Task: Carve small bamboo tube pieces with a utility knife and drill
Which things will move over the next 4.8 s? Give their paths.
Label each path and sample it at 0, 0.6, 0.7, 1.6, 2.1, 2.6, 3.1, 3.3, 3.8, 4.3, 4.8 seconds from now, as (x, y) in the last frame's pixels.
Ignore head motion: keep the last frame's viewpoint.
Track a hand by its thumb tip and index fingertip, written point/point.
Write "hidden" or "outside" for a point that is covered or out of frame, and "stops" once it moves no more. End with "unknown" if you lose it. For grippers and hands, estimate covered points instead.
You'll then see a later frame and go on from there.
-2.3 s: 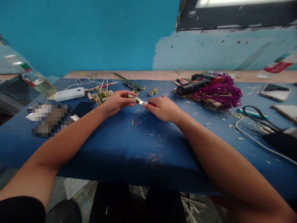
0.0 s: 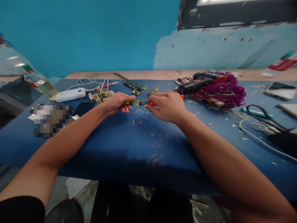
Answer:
left hand: (137, 97)/(132, 105) (138, 102)/(139, 98) (137, 102)/(138, 99) (138, 103)/(138, 99) (137, 95)/(137, 101) (139, 95)/(132, 105) (140, 102)/(139, 98) (141, 102)/(138, 101) (137, 97)/(136, 98) (139, 97)/(139, 97) (143, 103)/(140, 101)
right hand: (145, 105)/(149, 105) (145, 103)/(151, 109) (145, 104)/(151, 109) (146, 104)/(151, 108) (146, 104)/(151, 106) (144, 104)/(148, 104) (148, 101)/(151, 105) (147, 102)/(149, 104) (146, 100)/(149, 102) (145, 102)/(151, 104) (144, 104)/(156, 112)

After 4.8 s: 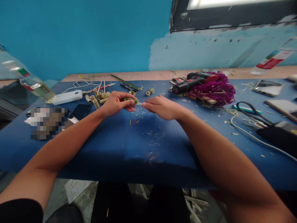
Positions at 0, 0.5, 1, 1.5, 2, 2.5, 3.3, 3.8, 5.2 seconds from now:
short green bamboo tube: (131, 100) (131, 97) (133, 99) (133, 104) (128, 96) (127, 98) (129, 102) (131, 100) (129, 93)
red utility knife: (144, 105) (150, 102) (147, 100) (152, 111) (150, 98) (153, 98) (153, 99) (154, 93) (153, 99)
left hand: (139, 103)/(137, 101) (137, 94)/(131, 103) (137, 97)/(135, 101) (139, 108)/(139, 104) (132, 102)/(129, 98) (131, 102)/(129, 101) (134, 106)/(130, 105) (137, 106)/(133, 102) (134, 94)/(133, 91)
right hand: (140, 104)/(152, 111) (142, 103)/(149, 105) (143, 101)/(148, 104) (138, 105)/(152, 112) (148, 97)/(154, 106) (147, 97)/(154, 105) (146, 97)/(152, 104) (155, 96)/(152, 90) (152, 101)/(151, 97)

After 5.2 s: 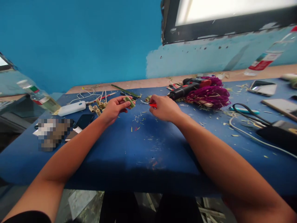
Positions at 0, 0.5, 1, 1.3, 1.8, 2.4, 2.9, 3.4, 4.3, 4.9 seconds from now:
short green bamboo tube: (129, 102) (128, 101) (135, 114) (135, 116) (134, 116) (125, 101) (132, 100) (132, 101) (133, 97) (133, 100)
red utility knife: (153, 105) (144, 102) (143, 109) (142, 111) (141, 113) (142, 113) (139, 104) (141, 102) (138, 103) (152, 95)
left hand: (134, 103)/(132, 99) (127, 99)/(130, 96) (137, 108)/(137, 107) (138, 109)/(135, 109) (136, 108)/(135, 109) (125, 97)/(123, 99) (131, 103)/(131, 99) (133, 104)/(133, 101) (133, 99)/(131, 97) (132, 100)/(132, 98)
right hand: (152, 108)/(150, 104) (145, 102)/(144, 103) (141, 108)/(150, 112) (140, 111)/(147, 114) (138, 113)/(146, 117) (141, 113)/(145, 116) (138, 105)/(140, 108) (141, 102)/(143, 106) (137, 105)/(139, 110) (151, 95)/(151, 102)

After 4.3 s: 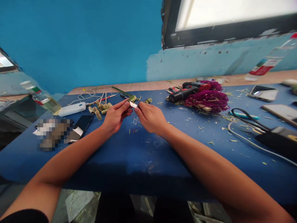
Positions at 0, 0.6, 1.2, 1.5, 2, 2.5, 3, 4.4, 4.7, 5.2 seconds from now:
short green bamboo tube: (132, 100) (132, 103) (132, 103) (133, 102) (132, 101) (133, 105) (131, 115) (131, 124) stops
red utility knife: (136, 107) (151, 99) (137, 106) (157, 95) (135, 107) (162, 94) (138, 114) (135, 117) (135, 117) (135, 120)
left hand: (132, 102)/(129, 100) (131, 103)/(130, 101) (132, 105)/(132, 104) (132, 103)/(132, 104) (131, 103)/(131, 108) (132, 106)/(129, 108) (132, 109)/(126, 116) (134, 117)/(129, 123) (133, 117)/(129, 123) (132, 119)/(133, 123)
right hand: (135, 108)/(137, 113) (149, 99)/(150, 106) (135, 108)/(138, 112) (155, 94)/(155, 102) (134, 109)/(137, 113) (162, 93)/(163, 97) (137, 113)/(140, 119) (134, 119)/(140, 121) (133, 120)/(140, 122) (134, 121)/(140, 122)

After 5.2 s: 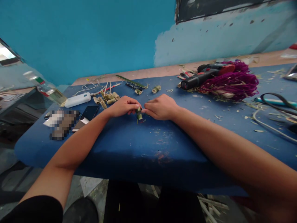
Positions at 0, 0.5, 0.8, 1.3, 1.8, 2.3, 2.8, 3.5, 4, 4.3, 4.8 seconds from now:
left hand: (139, 108)/(140, 112) (139, 108)/(135, 115) stops
right hand: (141, 110)/(148, 112) (141, 108)/(149, 111) (141, 109)/(149, 112) (141, 110)/(149, 112) (140, 113)/(147, 115) (141, 110)/(148, 112) (142, 111)/(149, 111) (141, 111)/(149, 112) (139, 119)/(146, 117) (141, 111)/(148, 112) (140, 115)/(147, 114)

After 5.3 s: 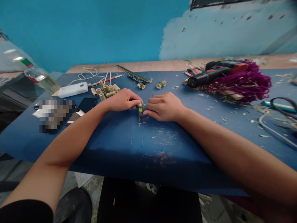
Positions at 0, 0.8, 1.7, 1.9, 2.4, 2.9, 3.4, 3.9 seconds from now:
right hand: (142, 113)/(149, 111) (143, 109)/(150, 109) (142, 114)/(150, 113) (144, 107)/(150, 108) (143, 111)/(151, 111) (142, 112)/(149, 113) (144, 105)/(150, 108) (143, 110)/(149, 110)

